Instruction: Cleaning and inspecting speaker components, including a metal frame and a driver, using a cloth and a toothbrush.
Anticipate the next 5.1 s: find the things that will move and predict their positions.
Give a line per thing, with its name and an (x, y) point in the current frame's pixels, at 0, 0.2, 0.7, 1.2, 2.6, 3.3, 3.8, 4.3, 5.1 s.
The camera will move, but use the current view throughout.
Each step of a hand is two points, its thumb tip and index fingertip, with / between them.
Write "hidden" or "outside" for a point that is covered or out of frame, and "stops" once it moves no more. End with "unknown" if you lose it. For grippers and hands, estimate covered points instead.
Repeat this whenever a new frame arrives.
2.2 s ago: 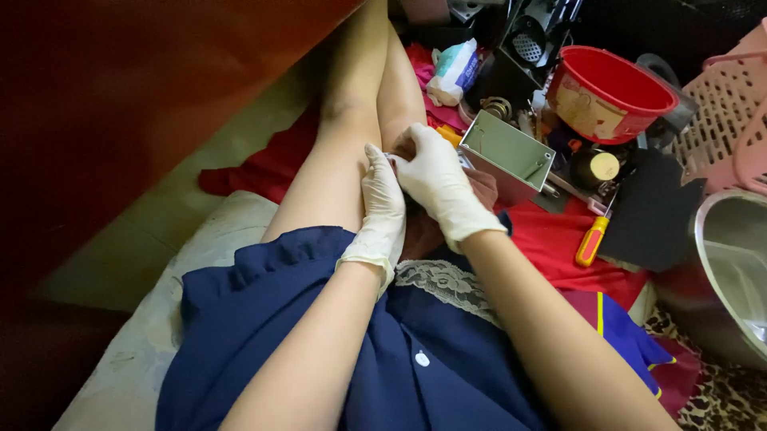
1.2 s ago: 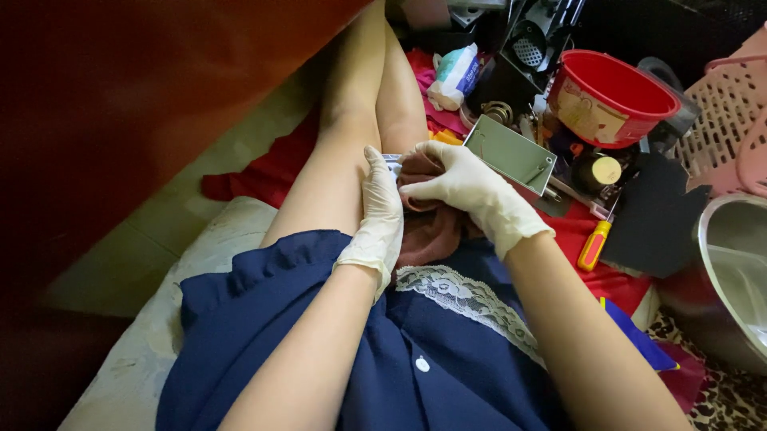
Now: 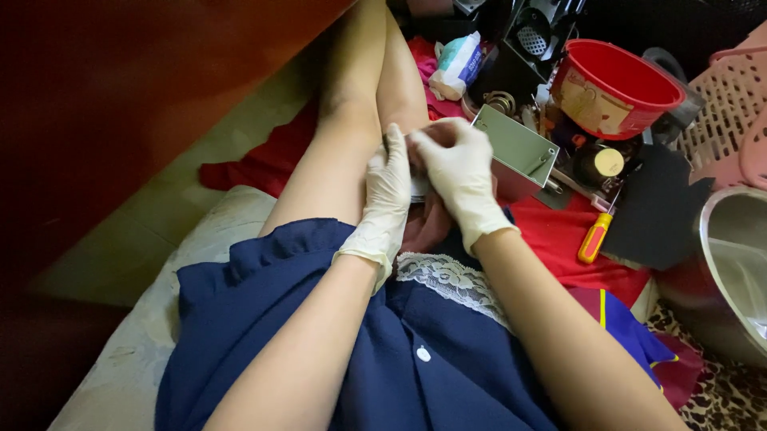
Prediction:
silver metal speaker frame: (418, 189) (427, 158) (414, 120) (417, 121) (438, 171) (472, 176) (478, 176) stops
brown cloth: (434, 218) (456, 176) (461, 218) (421, 241) stops
left hand: (398, 129)/(414, 147) (408, 125)/(414, 136) (333, 109)/(366, 114) (337, 113)/(372, 114) (395, 127)/(400, 146) (368, 118)/(400, 140) (386, 113)/(407, 142) unknown
right hand: (409, 140)/(423, 133) (496, 98)/(497, 115) (602, 247)/(588, 227) (479, 248)/(493, 247) (464, 185)/(466, 182) (414, 172)/(388, 145) (405, 172)/(387, 140) (403, 167)/(397, 126) (411, 161)/(402, 118)

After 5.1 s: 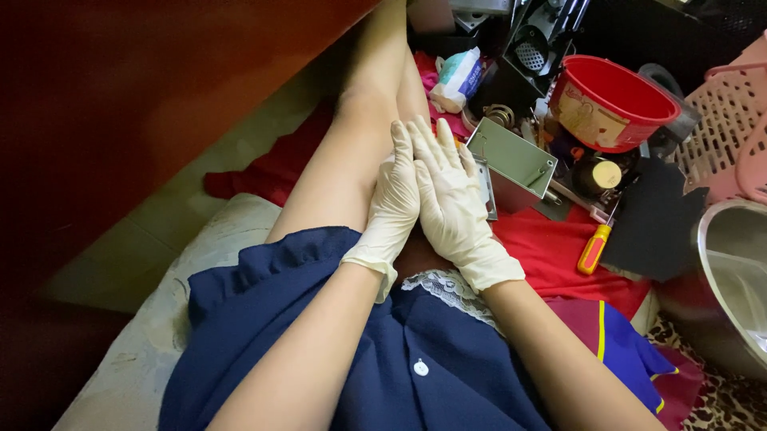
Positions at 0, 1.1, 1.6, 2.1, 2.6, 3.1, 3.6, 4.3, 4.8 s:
silver metal speaker frame: (484, 188) (485, 183) (418, 202) (419, 188) (428, 184) (425, 186) (431, 183) stops
left hand: (369, 122)/(387, 137) (373, 115)/(401, 130) (410, 133)/(417, 162) (411, 127)/(409, 147) (415, 171)/(414, 129) (413, 125)/(418, 144) (417, 128)/(424, 146) (416, 131)/(421, 149) (421, 135)/(424, 147)
right hand: (413, 171)/(405, 128) (400, 172)/(389, 132) (406, 151)/(402, 138) (411, 141)/(417, 140) (436, 131)/(438, 143) (431, 132)/(427, 144) (448, 127)/(445, 145) (462, 130)/(459, 151) (445, 136)/(447, 147)

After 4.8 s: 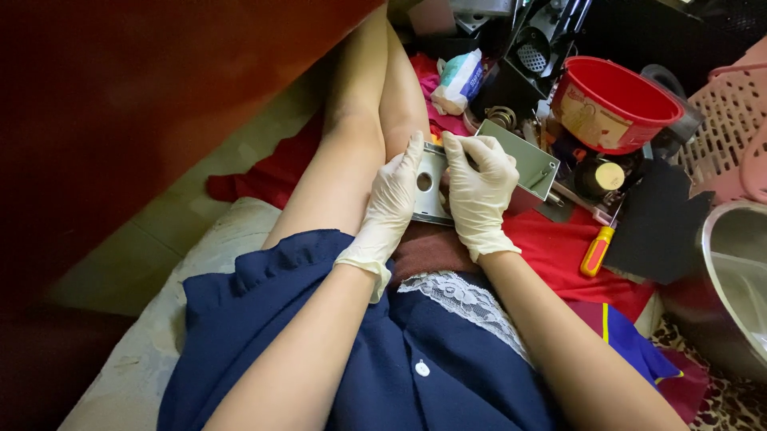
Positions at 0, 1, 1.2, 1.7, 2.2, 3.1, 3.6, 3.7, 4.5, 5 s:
small black sandpaper piece: hidden (445, 138) (443, 138) (444, 137) (444, 137) (445, 139) (444, 142) (443, 140) (454, 135) (545, 132)
left hand: (422, 135)/(425, 147) (420, 130)/(425, 147) (413, 164)/(419, 132) (410, 163)/(416, 133) (414, 165)/(417, 132) (415, 167)/(418, 135) (418, 132)/(424, 153) (414, 166)/(419, 134) (411, 139)/(420, 156) (484, 230)/(470, 169)
right hand: (446, 136)/(447, 147) (446, 135)/(449, 142) (444, 133)/(447, 142) (444, 131)/(448, 143) (446, 131)/(450, 141) (446, 134)/(450, 144) (451, 135)/(453, 147) (443, 135)/(449, 149) (461, 124)/(460, 137) (567, 114)/(551, 130)

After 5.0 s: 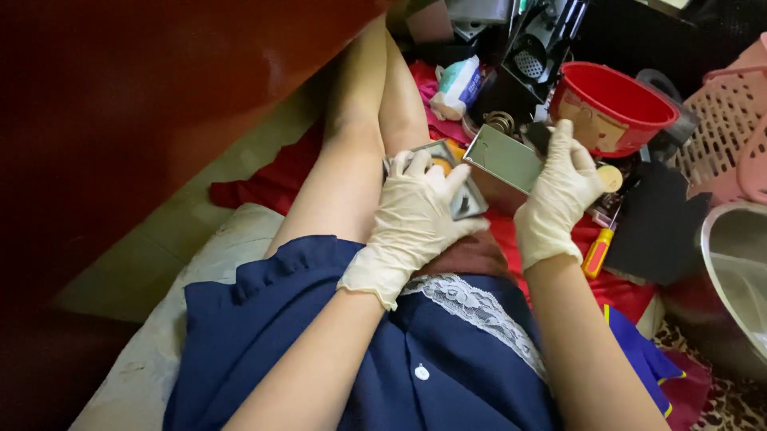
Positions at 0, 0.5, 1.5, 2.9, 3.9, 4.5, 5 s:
silver metal speaker frame: (443, 177) (428, 186) (387, 120) (370, 124) stops
small black sandpaper piece: (542, 135) (441, 178) (410, 151) (404, 153) (405, 160) stops
left hand: (483, 233)/(468, 173) (413, 173)/(389, 170) (385, 150)/(369, 148) (373, 147)/(367, 151) stops
right hand: (563, 117)/(548, 132) (447, 168)/(451, 165) (412, 173)/(408, 167) (406, 184)/(400, 158) (403, 181)/(401, 170) (405, 183)/(399, 165) (391, 191)/(389, 170)

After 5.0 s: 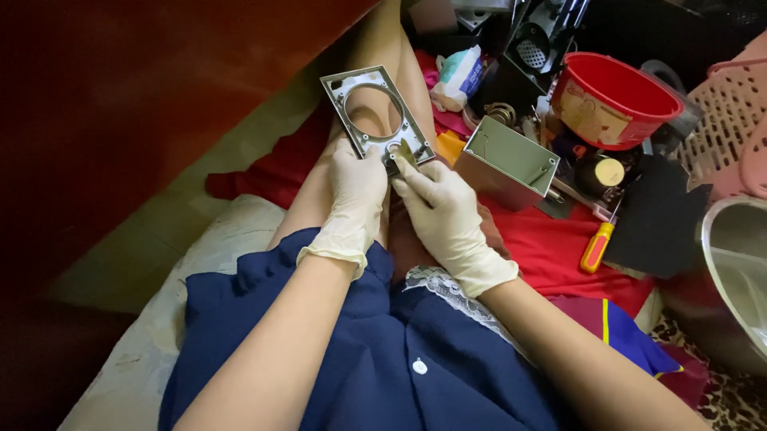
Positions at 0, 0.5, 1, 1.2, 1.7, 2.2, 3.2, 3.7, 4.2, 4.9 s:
right hand: (394, 184)/(392, 163) (403, 175)/(401, 162) (410, 175)/(409, 165) (404, 178)/(401, 162) (414, 168)/(412, 162) (412, 172)/(410, 174) (415, 171)/(413, 161) (405, 176)/(404, 168) (405, 172)/(407, 174) (426, 174)/(425, 166)

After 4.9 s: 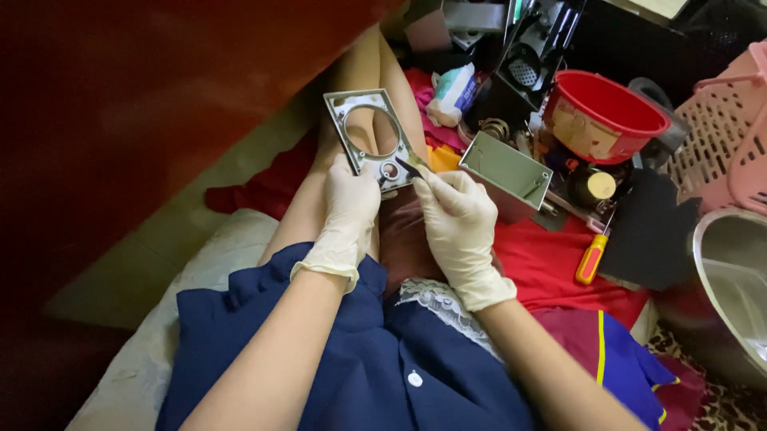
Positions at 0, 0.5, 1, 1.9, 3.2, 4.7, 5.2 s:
silver metal speaker frame: (374, 140) (375, 139) (371, 139) (374, 137) (409, 133) stops
small black sandpaper piece: (410, 165) (441, 107) (380, 139) (379, 158) (402, 150) stops
left hand: (372, 163)/(369, 165) (371, 162)/(369, 166) (371, 161)/(371, 165) (369, 162)/(369, 166) (395, 165)/(370, 139) (397, 162)/(384, 132) (398, 164)/(383, 134)
right hand: (418, 183)/(417, 176) (458, 110)/(444, 128) (394, 152)/(394, 154) (393, 158)/(400, 170) (410, 150)/(416, 157) stops

